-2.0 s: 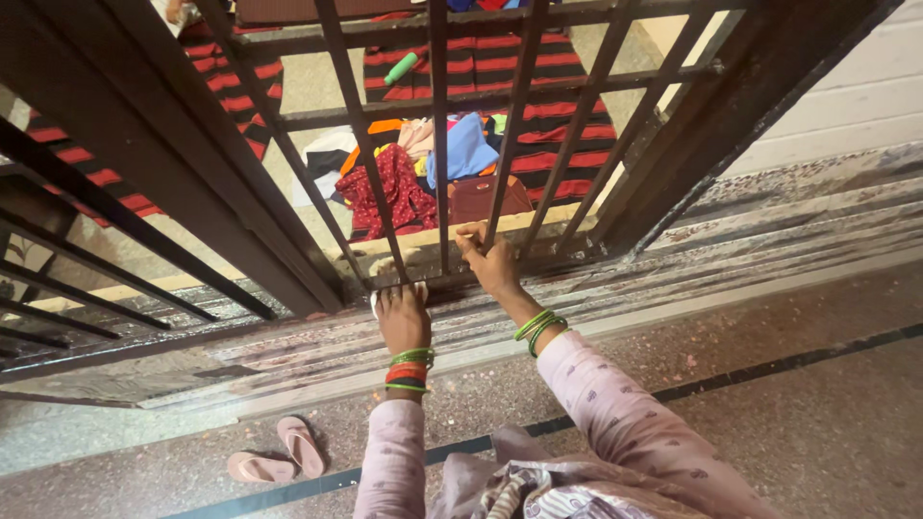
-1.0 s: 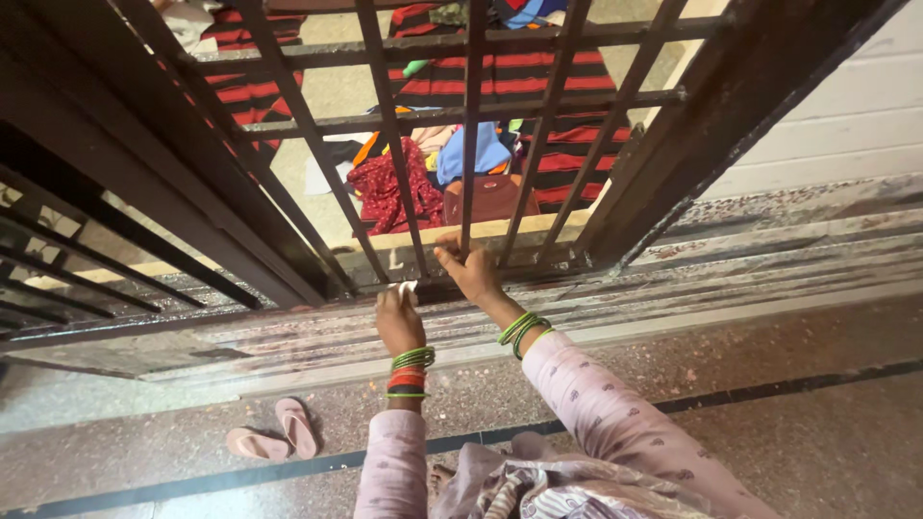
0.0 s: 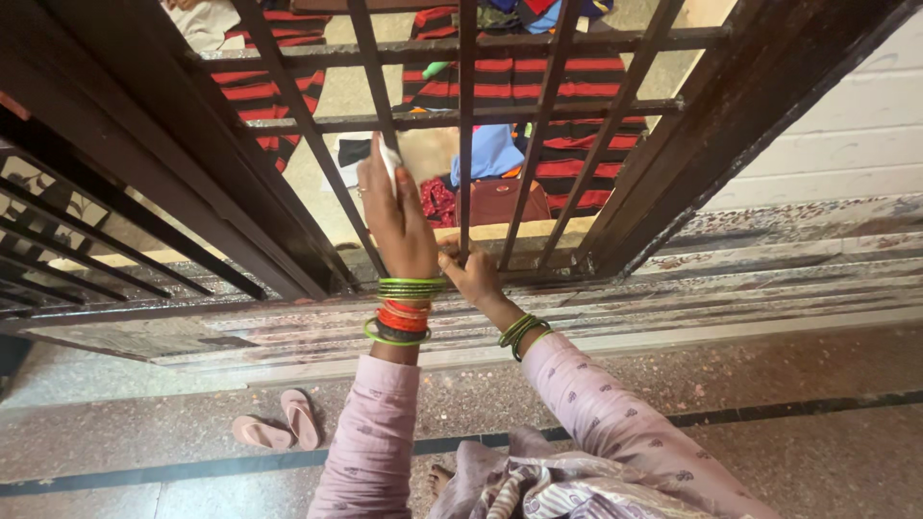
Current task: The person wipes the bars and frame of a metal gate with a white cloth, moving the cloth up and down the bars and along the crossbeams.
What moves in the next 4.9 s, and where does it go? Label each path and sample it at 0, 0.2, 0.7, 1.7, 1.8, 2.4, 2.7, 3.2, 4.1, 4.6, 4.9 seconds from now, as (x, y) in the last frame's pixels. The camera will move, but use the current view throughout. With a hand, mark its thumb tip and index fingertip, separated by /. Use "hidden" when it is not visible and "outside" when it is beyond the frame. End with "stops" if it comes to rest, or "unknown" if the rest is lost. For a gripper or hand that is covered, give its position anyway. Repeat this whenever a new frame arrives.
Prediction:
white cloth: (405, 157) (405, 162) (422, 252) (377, 244) (378, 238) (370, 193) (388, 252) (405, 261) (397, 185) (403, 258) (422, 278)
left hand: (402, 170)/(377, 132) (417, 188)/(371, 150) (432, 269)/(436, 236) (370, 260)/(355, 232) (370, 241)/(347, 215) (360, 206)/(341, 172) (389, 259)/(375, 242) (409, 282)/(410, 258) (406, 197)/(388, 142) (424, 274)/(414, 238) (445, 289)/(413, 265)
right hand: (441, 258)/(443, 245) (446, 260)/(449, 246) (444, 252)/(446, 242) (446, 246)/(451, 238) (447, 246)/(452, 237) (448, 245)/(453, 237) (450, 244)/(453, 237) (447, 245)/(451, 237) (444, 247)/(448, 238) (447, 261)/(453, 235) (454, 293)/(476, 260)

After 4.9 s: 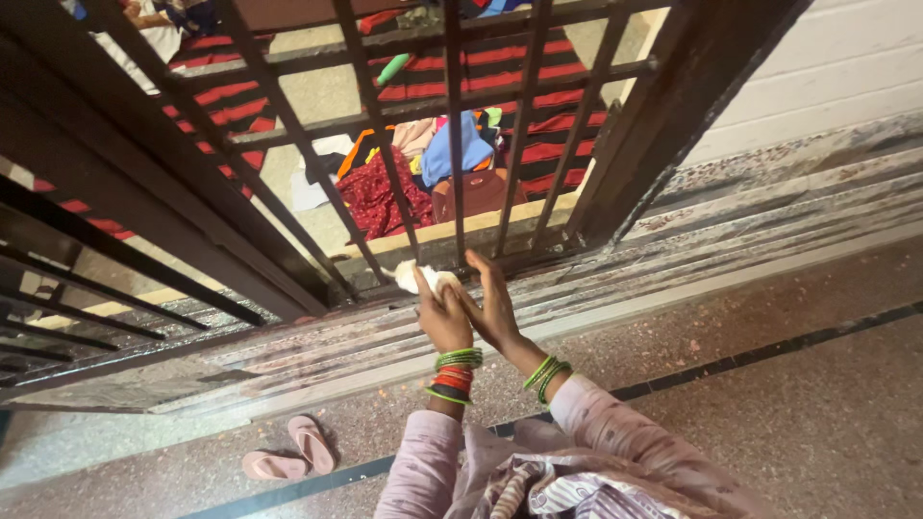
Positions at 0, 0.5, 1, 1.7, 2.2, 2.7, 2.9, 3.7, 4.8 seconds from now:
white cloth: (421, 278) (440, 256) (439, 171) (458, 228) (437, 246) (459, 268) (487, 249) (497, 237) (491, 228)
left hand: (446, 286)/(410, 267) (467, 275)/(433, 243) (443, 197)/(421, 164) (461, 232)/(444, 219) (457, 258)/(443, 240) (487, 271)/(479, 260) (500, 265)/(475, 243) (480, 246)/(470, 226) (490, 251)/(474, 229)
right hand: (456, 288)/(473, 251) (485, 303)/(491, 270) (489, 311)/(487, 285) (486, 314)/(482, 292) (489, 311)/(486, 285) (483, 279)/(483, 262) (508, 252)/(510, 239) (498, 257)/(515, 230) (489, 242)/(499, 212)

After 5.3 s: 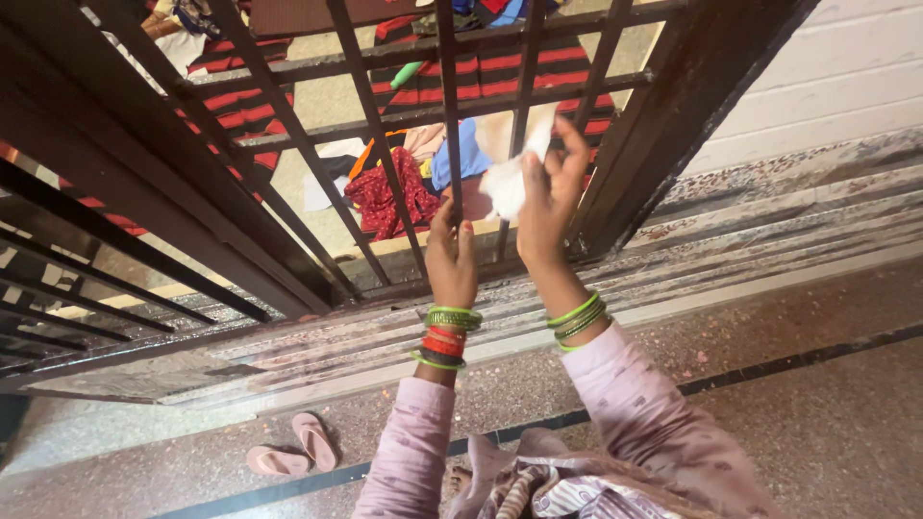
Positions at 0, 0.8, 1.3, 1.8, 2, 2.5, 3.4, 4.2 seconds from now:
white cloth: (515, 161) (498, 234) (517, 250) (553, 253) (553, 236) (586, 141) (528, 255) (591, 127)
right hand: (529, 156)/(552, 126) (501, 247)/(492, 237) (523, 272)/(510, 262) (569, 247)/(573, 237) (555, 232)/(563, 219) (597, 139)/(610, 122) (534, 264)/(526, 250) (590, 136)/(589, 121)

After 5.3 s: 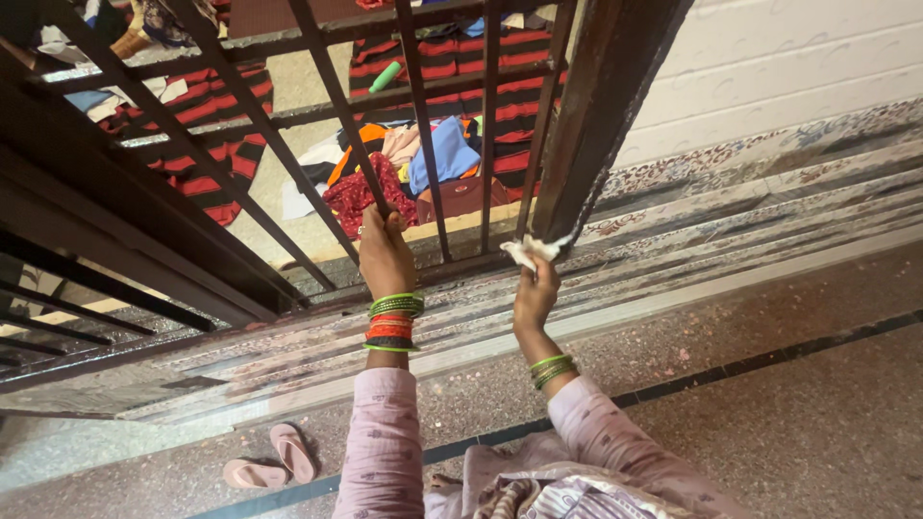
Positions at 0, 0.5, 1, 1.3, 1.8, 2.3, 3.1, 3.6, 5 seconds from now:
white cloth: (529, 251) (542, 231) (573, 100) (536, 144) (519, 234) (481, 257) (493, 126) (466, 208) (442, 178)
right hand: (526, 263)/(529, 254) (532, 242)/(531, 237) (560, 125)/(561, 118) (526, 171)/(522, 147) (513, 254)/(514, 235) (502, 245)/(498, 243) (491, 127)/(507, 97) (463, 231)/(454, 219) (450, 188)/(451, 161)

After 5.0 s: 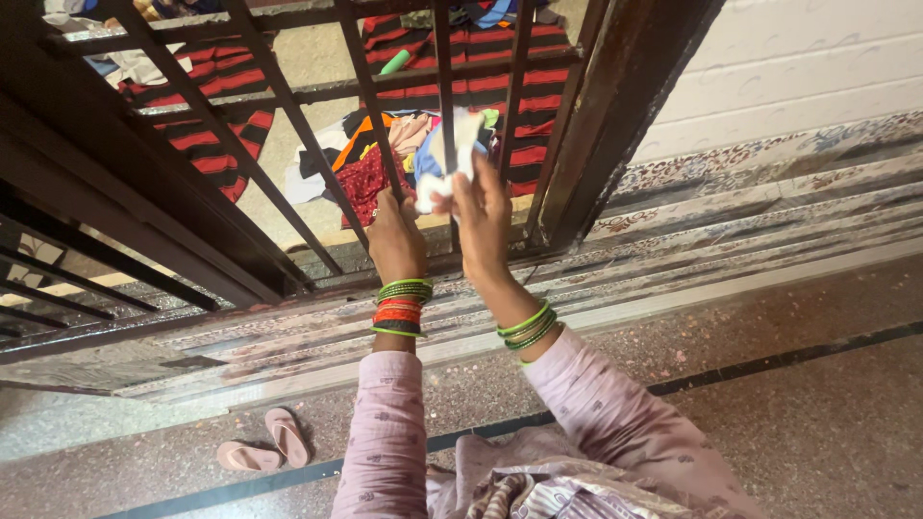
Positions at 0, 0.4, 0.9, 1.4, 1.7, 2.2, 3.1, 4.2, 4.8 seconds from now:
white cloth: (451, 166) (450, 102) (443, 209) (467, 245) (483, 226) (516, 132) (487, 244) (467, 192) (435, 169)
left hand: (408, 198)/(401, 196) (409, 197)/(401, 197) (404, 198)/(400, 197) (403, 197)/(397, 197) (404, 196)/(397, 197) (407, 199)/(402, 198) (407, 196)/(401, 196) (412, 204)/(401, 197) (359, 212)/(342, 194)
right hand: (460, 177)/(462, 149) (451, 133)/(449, 104) (454, 236)/(442, 212) (475, 254)/(462, 246) (495, 243)/(490, 226) (536, 139)/(520, 104) (496, 259)/(480, 231) (458, 210)/(453, 204) (449, 185)/(436, 155)

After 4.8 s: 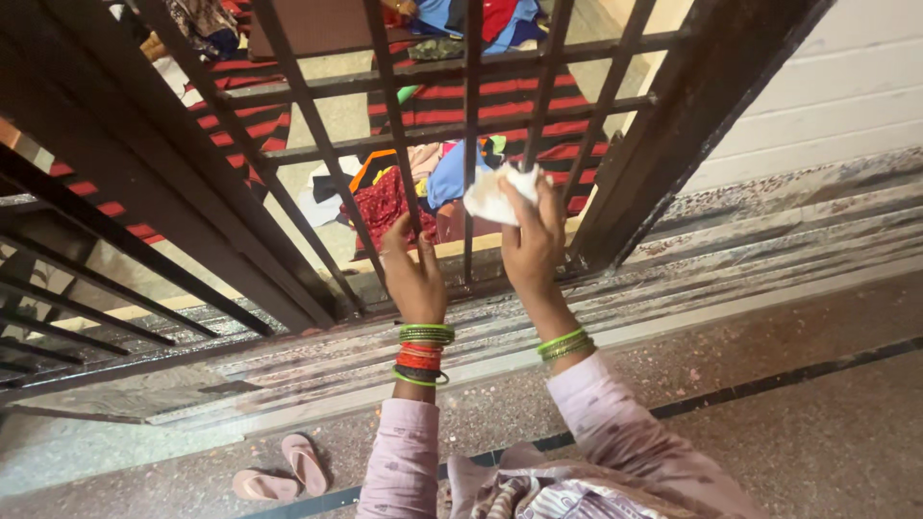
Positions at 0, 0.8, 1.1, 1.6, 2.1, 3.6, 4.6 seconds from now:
white cloth: (500, 193) (491, 268) (472, 256) (470, 253) (470, 145) (445, 270) (393, 179)
left hand: (422, 235)/(405, 219) (412, 222)/(413, 222) (414, 219)/(416, 225) (417, 224)/(417, 223) (417, 220)/(416, 224) (418, 222)/(415, 224) (365, 228)/(360, 217)
right hand: (511, 208)/(504, 181) (499, 288)/(489, 260) (484, 279)/(483, 249) (469, 260)/(465, 248) (462, 157)/(473, 126) (442, 288)/(438, 273) (406, 167)/(400, 141)

